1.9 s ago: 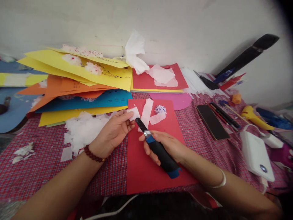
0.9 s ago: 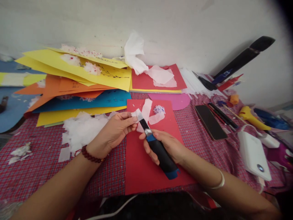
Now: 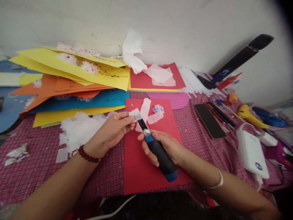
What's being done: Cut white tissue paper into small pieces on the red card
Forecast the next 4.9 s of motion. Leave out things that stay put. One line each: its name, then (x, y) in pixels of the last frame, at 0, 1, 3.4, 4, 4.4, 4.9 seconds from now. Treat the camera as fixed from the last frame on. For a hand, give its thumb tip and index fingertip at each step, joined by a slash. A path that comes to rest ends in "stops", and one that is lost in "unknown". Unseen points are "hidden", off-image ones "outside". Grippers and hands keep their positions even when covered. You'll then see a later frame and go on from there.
black and blue utility knife: (158, 152) (158, 151) (151, 151) stops
small folded white tissue piece: (135, 114) (139, 122) hidden hidden hidden hidden
short white tissue strip: (155, 117) (155, 117) (152, 119) (154, 125) (146, 126) (148, 128)
left hand: (138, 119)/(136, 119) (142, 126)/(141, 123) (145, 121)/(140, 123) (156, 123)/(151, 124) (148, 126)/(143, 123) (148, 128)/(149, 129)
right hand: (151, 132)/(139, 138) (151, 132)/(139, 138) (160, 116)/(153, 112) (153, 125)/(156, 125) (154, 133)/(149, 125) (150, 130)/(150, 130)

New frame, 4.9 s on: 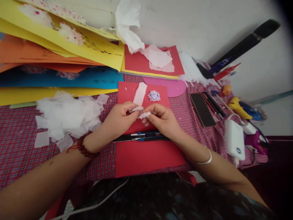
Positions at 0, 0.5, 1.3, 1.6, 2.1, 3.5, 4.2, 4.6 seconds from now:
black and blue utility knife: (143, 136) (143, 136) (143, 136) (143, 136) (143, 136) (141, 135) (154, 127) (154, 127)
short white tissue strip: (142, 113) (144, 114) (146, 115) (146, 115) (146, 114) (97, 75) (117, 87) (122, 88)
left hand: (142, 113)/(144, 114) (144, 116)/(142, 117) (143, 122)/(144, 124) (142, 120)/(142, 125) (142, 118)/(142, 124) (100, 77)/(95, 79) (117, 87)/(114, 90) (124, 93)/(118, 93)
right hand: (144, 115)/(144, 115) (143, 113)/(146, 116) (140, 117)/(147, 118) (140, 116)/(147, 118) (143, 117)/(147, 112) (149, 138)/(145, 135) (149, 115)/(139, 119) (151, 113)/(142, 119)

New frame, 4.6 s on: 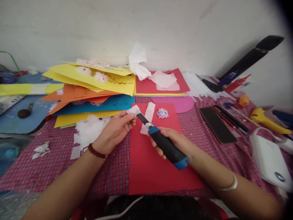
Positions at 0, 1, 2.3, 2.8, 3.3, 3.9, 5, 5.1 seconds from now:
black and blue utility knife: (163, 144) (163, 143) (164, 144) (164, 140) (146, 158) stops
short white tissue strip: (134, 111) (140, 121) (134, 119) (124, 118) hidden hidden hidden hidden
long white tissue strip: (149, 116) (149, 116) (149, 116) (149, 116) (149, 116) (149, 116) (158, 143) (171, 140)
left hand: (136, 114)/(132, 114) (144, 126)/(141, 127) (136, 122)/(133, 126) (123, 122)/(122, 124) unknown
right hand: (159, 131)/(151, 135) (157, 131)/(151, 136) (157, 132)/(151, 137) (157, 134)/(153, 136) (149, 162)/(144, 155) (153, 144)/(144, 135) (192, 143)/(175, 144) (205, 133)/(189, 133)

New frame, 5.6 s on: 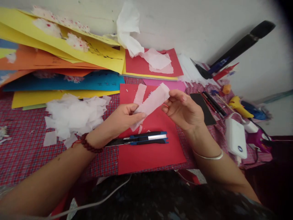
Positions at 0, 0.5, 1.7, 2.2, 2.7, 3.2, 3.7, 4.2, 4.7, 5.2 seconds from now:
black and blue utility knife: (137, 139) (137, 139) (137, 139) (137, 139) (137, 139) (137, 139) (136, 140) (153, 126) (155, 125) (154, 124)
long white tissue strip: (151, 105) (150, 105) (143, 113) (143, 115) (142, 118) (141, 115) (126, 98) (113, 91) (115, 92) (122, 99)
left hand: (148, 115)/(143, 119) (137, 111)/(145, 107) (145, 113)/(142, 121) (144, 116)/(143, 111) (143, 119)/(138, 121) (145, 114)/(140, 117) (126, 96)/(123, 102) (109, 88)/(103, 81) (111, 88)/(107, 83) (125, 100)/(122, 94)
right hand: (179, 94)/(169, 94) (173, 90)/(172, 91) (151, 114)/(150, 112) (149, 115)/(152, 117) (148, 115)/(147, 114) (143, 119)/(149, 123) (143, 143)/(141, 131) (150, 124)/(144, 127) (154, 113)/(141, 122) (153, 114)/(140, 121)

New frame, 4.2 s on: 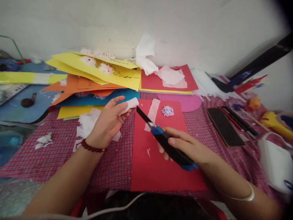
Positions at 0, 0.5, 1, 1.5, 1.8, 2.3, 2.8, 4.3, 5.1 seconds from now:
black and blue utility knife: (167, 142) (170, 141) (169, 140) (167, 139) (166, 140) (166, 140) (165, 142) (151, 148) (157, 148)
long white tissue strip: (130, 105) (131, 106) (137, 113) (137, 112) (136, 116) (137, 113) (138, 119) (142, 128) (152, 134)
left hand: (128, 104)/(124, 99) (130, 105)/(126, 100) (141, 116)/(139, 110) (135, 108)/(136, 111) (140, 114)/(137, 120) (135, 113)/(132, 117) (141, 122)/(138, 126) (147, 120)/(148, 120) (149, 135)/(158, 126)
right hand: (164, 141)/(159, 143) (168, 130)/(155, 137) (168, 131)/(154, 136) (167, 133)/(155, 136) (165, 135)/(153, 139) (167, 133)/(154, 138) (166, 135)/(153, 141) (160, 139)/(155, 136) (155, 140)/(154, 135)

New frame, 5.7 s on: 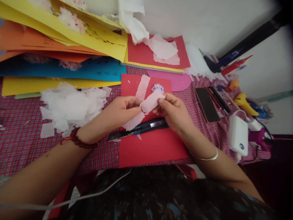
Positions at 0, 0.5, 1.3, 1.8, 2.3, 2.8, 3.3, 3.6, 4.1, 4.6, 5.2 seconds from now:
black and blue utility knife: (139, 129) (139, 129) (139, 129) (139, 129) (139, 129) (139, 129) (139, 129) (151, 113) (150, 124) (150, 120) (152, 117)
long white tissue strip: (151, 102) (157, 105) (157, 114) (149, 111) (144, 111) (146, 112) (123, 86) (111, 78) (112, 79) (117, 81) (120, 80)
white tissue offcut: (133, 123) (140, 126) (131, 102) stops
left hand: (143, 112)/(146, 111) (149, 122)/(149, 115) (153, 118)/(157, 121) (147, 110)/(143, 116) (145, 109)/(145, 106) (146, 102)/(142, 117) (123, 83)/(119, 88) (110, 77)/(104, 78) (112, 82)/(112, 81) (119, 83)/(117, 82) (123, 82)/(120, 86)
right hand: (157, 98)/(158, 104) (156, 99)/(160, 102) (151, 113)/(154, 112) (152, 111)/(149, 115) (152, 110)/(150, 119) (150, 115)/(154, 119) (147, 131)/(146, 124) (150, 119)/(149, 120) (148, 119)/(142, 122) (150, 114)/(143, 117) (151, 112)/(144, 115)

